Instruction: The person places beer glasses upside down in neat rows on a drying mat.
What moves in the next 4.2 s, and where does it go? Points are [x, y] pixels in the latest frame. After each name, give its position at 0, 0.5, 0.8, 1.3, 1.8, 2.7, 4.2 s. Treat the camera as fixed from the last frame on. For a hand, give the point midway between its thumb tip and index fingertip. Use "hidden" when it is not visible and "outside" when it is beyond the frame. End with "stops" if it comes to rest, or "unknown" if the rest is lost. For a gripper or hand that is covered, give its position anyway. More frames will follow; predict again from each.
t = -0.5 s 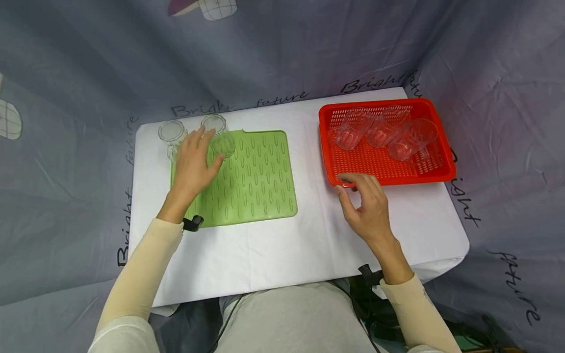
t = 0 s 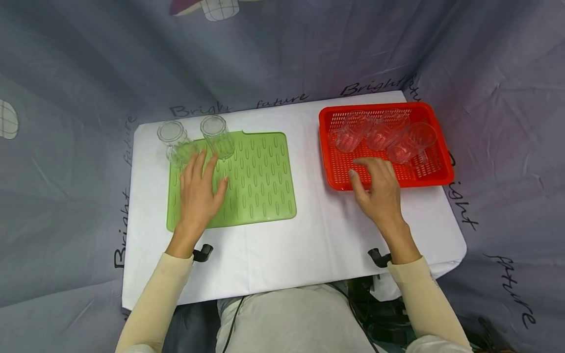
left hand: [228, 165] [233, 181] [237, 187] unknown
right hand: [360, 166] [362, 159] [360, 156] [361, 143] [363, 133] [363, 133] [369, 136]

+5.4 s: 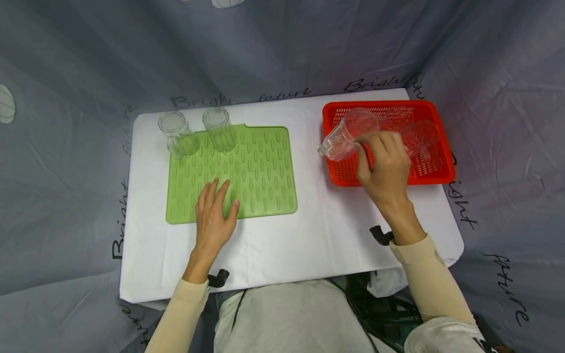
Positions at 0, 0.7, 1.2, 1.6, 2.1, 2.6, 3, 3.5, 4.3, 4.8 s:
clear glass beer mug: [349, 135] [332, 148] [320, 159] [315, 161] [307, 162] [303, 164] [295, 171] [289, 176] [284, 182] [281, 181]
left hand: [240, 191] [242, 192] [246, 193] [250, 191] [251, 190] [252, 186] [263, 184] [269, 181] [277, 177] [271, 177]
right hand: [366, 141] [350, 156] [337, 167] [331, 168] [325, 170] [321, 175] [313, 181] [306, 188] [300, 193] [302, 193]

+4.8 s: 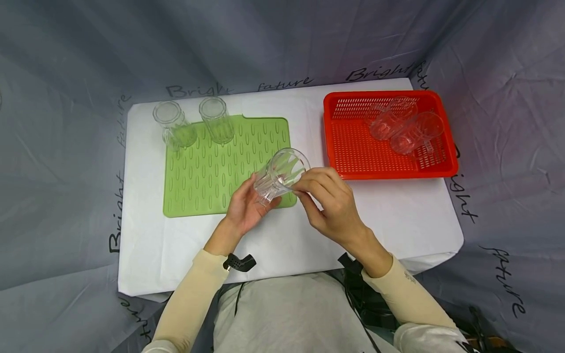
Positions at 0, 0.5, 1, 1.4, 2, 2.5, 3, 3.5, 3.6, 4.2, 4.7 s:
clear glass beer mug: [281, 176] [279, 172] [270, 163] [252, 145] [249, 135] [251, 129] [246, 125] [247, 127] [248, 128] [255, 126] [258, 124]
left hand: [270, 172] [263, 168] [253, 160] [233, 143] [230, 129] [235, 123] [239, 117] [249, 116] [249, 116] [260, 114] [268, 112]
right hand: [302, 189] [305, 188] [315, 182] [323, 181] [329, 180] [333, 180] [335, 180] [337, 181] stops

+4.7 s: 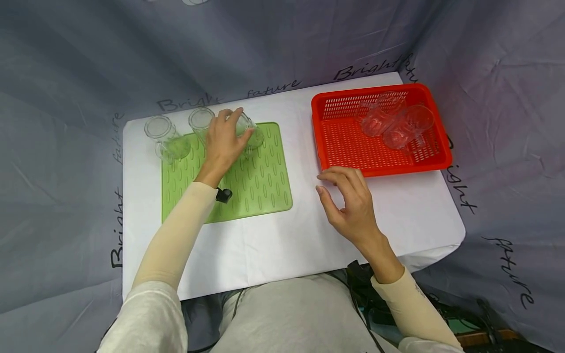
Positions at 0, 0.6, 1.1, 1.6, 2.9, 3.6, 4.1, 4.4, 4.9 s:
left hand: [255, 117] [256, 111] [260, 108] [260, 106] [252, 119] [253, 148] [253, 164] [253, 176] [254, 187]
right hand: [326, 183] [331, 182] [333, 183] [333, 182] [330, 182] [331, 180] [333, 179] [333, 177] [336, 174]

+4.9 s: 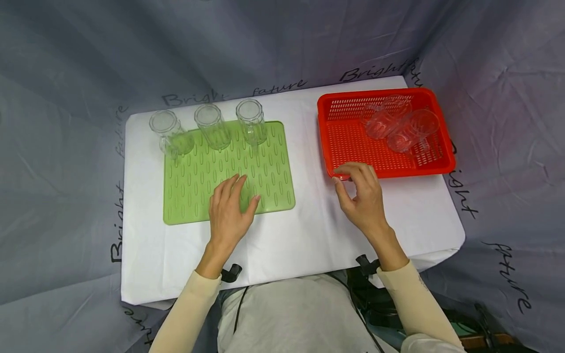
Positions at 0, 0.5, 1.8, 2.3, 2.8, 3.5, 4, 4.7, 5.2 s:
clear glass beer mug: [388, 118] [388, 118] [388, 118] [388, 118] [387, 117] [386, 119] [384, 123] [380, 124] [367, 125]
left hand: [259, 186] [254, 184] [248, 188] stops
right hand: [342, 175] [360, 161] [400, 123] [398, 114] [397, 112] [396, 117] [396, 119] [391, 121] [379, 128]

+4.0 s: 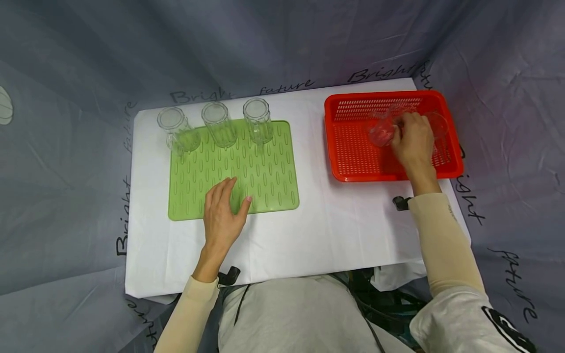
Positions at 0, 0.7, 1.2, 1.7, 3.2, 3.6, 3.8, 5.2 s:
clear glass beer mug: [392, 126] [388, 126] [375, 127] [366, 133] [329, 147] [314, 155] [312, 154] [289, 170]
right hand: [404, 121] [399, 124] [387, 131] [377, 141] [344, 159] [330, 167] [327, 167] [307, 184]

